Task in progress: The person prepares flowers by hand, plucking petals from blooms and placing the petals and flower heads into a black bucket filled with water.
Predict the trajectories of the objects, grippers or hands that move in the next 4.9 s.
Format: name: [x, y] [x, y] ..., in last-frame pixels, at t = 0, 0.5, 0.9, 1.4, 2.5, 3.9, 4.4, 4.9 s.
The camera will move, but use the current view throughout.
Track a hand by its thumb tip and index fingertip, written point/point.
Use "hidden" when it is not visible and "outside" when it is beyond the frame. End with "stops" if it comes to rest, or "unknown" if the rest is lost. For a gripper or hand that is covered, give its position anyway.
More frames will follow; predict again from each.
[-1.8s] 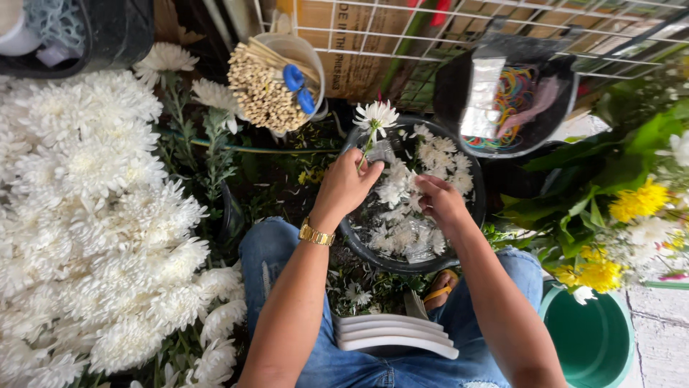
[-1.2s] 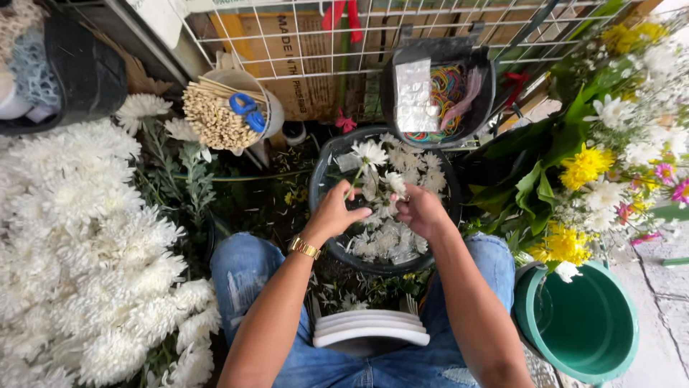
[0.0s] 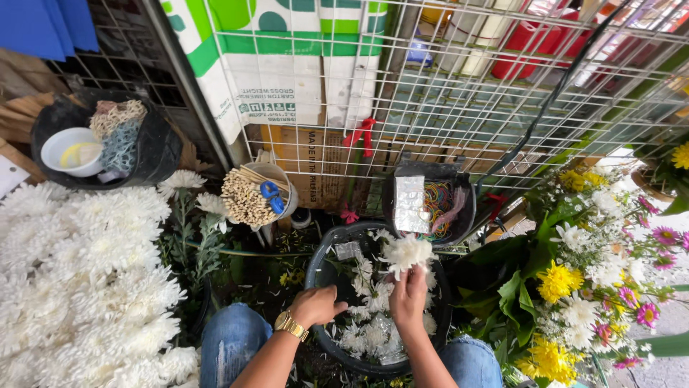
small bunch of white chrysanthemums: [407, 257] [368, 273] [352, 256] [327, 253] [312, 242] [323, 244] [327, 244] [338, 243]
left hand: [346, 304]/[330, 300] [350, 305]/[338, 299] [366, 273]/[361, 298] [338, 255]/[348, 264] [318, 241]/[330, 249] [329, 247]/[346, 246] [339, 250]/[349, 251] [350, 252]/[357, 254]
right hand: [404, 268]/[401, 267] [376, 281]/[376, 294] [363, 279]/[357, 272] [341, 285]/[334, 297] [340, 306]/[348, 284] [350, 292]/[344, 283] [348, 294]/[345, 286] [352, 287]/[346, 285]

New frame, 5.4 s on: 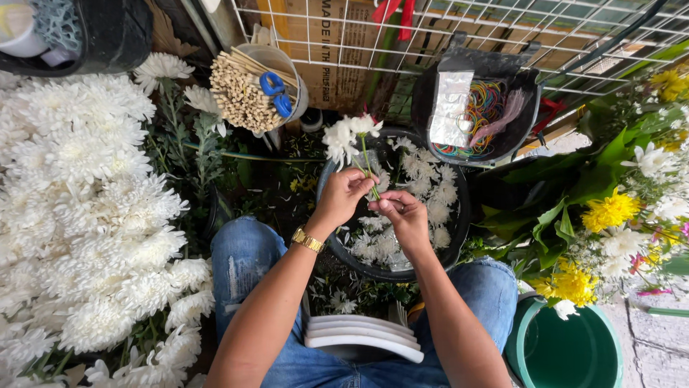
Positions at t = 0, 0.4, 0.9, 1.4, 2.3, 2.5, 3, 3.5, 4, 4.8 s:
small bunch of white chrysanthemums: [352, 143] [357, 152] [342, 139] [375, 142] [388, 162] [381, 155] [368, 146] [380, 155] [380, 157] [390, 168]
left hand: [376, 180]/[376, 182] [381, 191]/[373, 190] [366, 174]/[364, 175] [362, 182]/[366, 185] [369, 210]/[360, 201] [356, 204]/[349, 197] [351, 195]/[345, 190] [361, 204]/[354, 198] [362, 206]/[356, 202] [368, 217]/[366, 204]
right hand: [379, 200]/[379, 193] [375, 204]/[375, 197] [367, 217]/[366, 212] [349, 235]/[355, 232] [382, 213]/[383, 208] [368, 236]/[368, 220] [349, 297]/[360, 286] [371, 214]/[373, 210] [374, 216]/[381, 198] [383, 212]/[386, 208]

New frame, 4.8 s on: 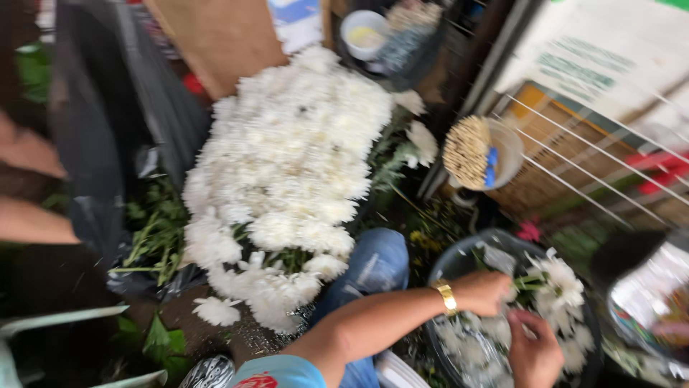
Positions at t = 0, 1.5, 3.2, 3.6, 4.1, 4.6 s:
small bunch of white chrysanthemums: [551, 282] [546, 283] [510, 263] [509, 270] [513, 268] [528, 273]
left hand: [498, 307]/[501, 296] [494, 307]/[499, 299] [485, 288]/[470, 287] [485, 291]/[468, 291] [488, 290]/[472, 285] [497, 294]/[477, 293]
right hand: [512, 315]/[517, 313] [508, 315]/[510, 314] [489, 364]/[508, 346] [488, 361]/[496, 339] [481, 350]/[479, 333] [466, 355]/[467, 338]

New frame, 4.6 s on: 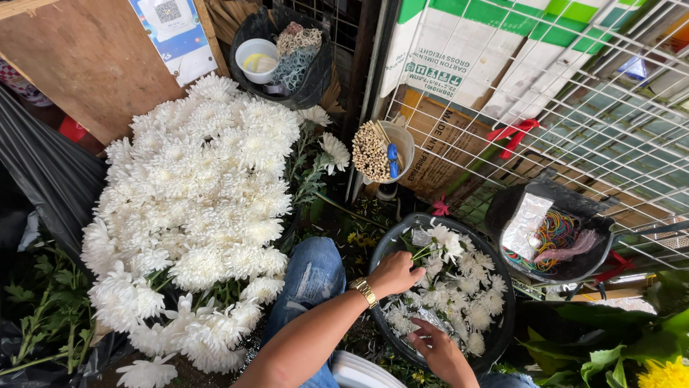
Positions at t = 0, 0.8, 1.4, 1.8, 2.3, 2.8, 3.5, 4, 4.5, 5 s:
small bunch of white chrysanthemums: [440, 245] [456, 294] [374, 208] [392, 205] [418, 223] [444, 256] [435, 240] [438, 244] [443, 243] [449, 250]
small clear plastic sachet: hidden hidden hidden hidden hidden [434, 275] [430, 272] [436, 282] [438, 283] [433, 289]
left hand: [422, 270]/[406, 274] [438, 322]/[419, 313] [404, 224]/[387, 240] [416, 235]/[395, 245] [419, 253]/[396, 257] [426, 282]/[413, 279] [432, 282]/[428, 268] [432, 285]/[415, 279] [435, 287]/[419, 278] [430, 295]/[416, 293]
right hand: [408, 332]/[408, 317] [437, 299]/[435, 290] [422, 301]/[420, 296] [397, 290]/[399, 285] [406, 293]/[404, 292] [440, 284]/[441, 281] [437, 288]/[437, 286] [443, 286]/[440, 282] [442, 288]/[441, 289] [438, 290]/[438, 285]

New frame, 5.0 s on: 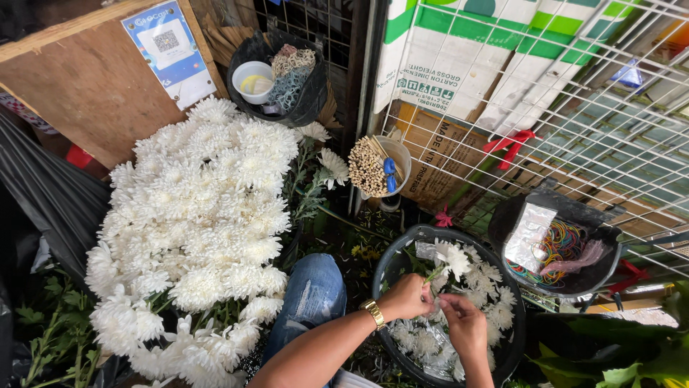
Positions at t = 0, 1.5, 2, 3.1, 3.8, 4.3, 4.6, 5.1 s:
small bunch of white chrysanthemums: [450, 263] [455, 271] [456, 270] [456, 270] [455, 276] [447, 272] stops

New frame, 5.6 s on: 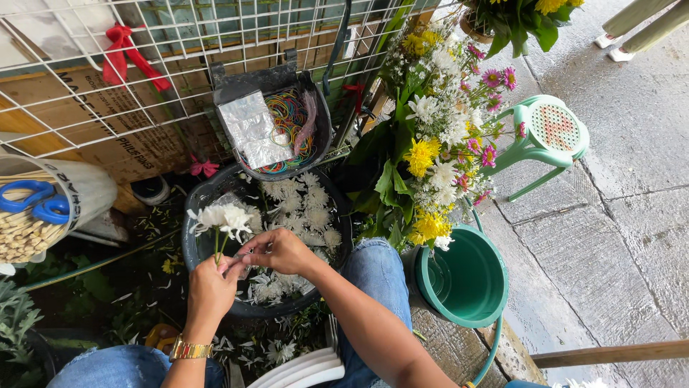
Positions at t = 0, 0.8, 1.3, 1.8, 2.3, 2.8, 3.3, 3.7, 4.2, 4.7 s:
small bunch of white chrysanthemums: [222, 223] [220, 221] [222, 219] [137, 222] [135, 191] [184, 210] [176, 217] [133, 219] [162, 228] [215, 224]
left hand: [246, 263]/[238, 271] [232, 264]/[232, 267] [236, 260]/[237, 262] [154, 250]/[150, 264] [159, 234]/[170, 241] [186, 240]/[189, 248] [196, 240]/[200, 248] [174, 247]/[185, 238] [209, 246]/[208, 244] [239, 261]/[233, 256]
right hand: [244, 261]/[241, 255] [246, 251]/[243, 248] [247, 250]/[241, 244] [219, 257]/[225, 251] [150, 278]/[158, 270] [194, 281]/[202, 271] [223, 278]/[230, 270] [244, 267]/[247, 258] [256, 257]/[244, 245] [250, 260]/[245, 246]

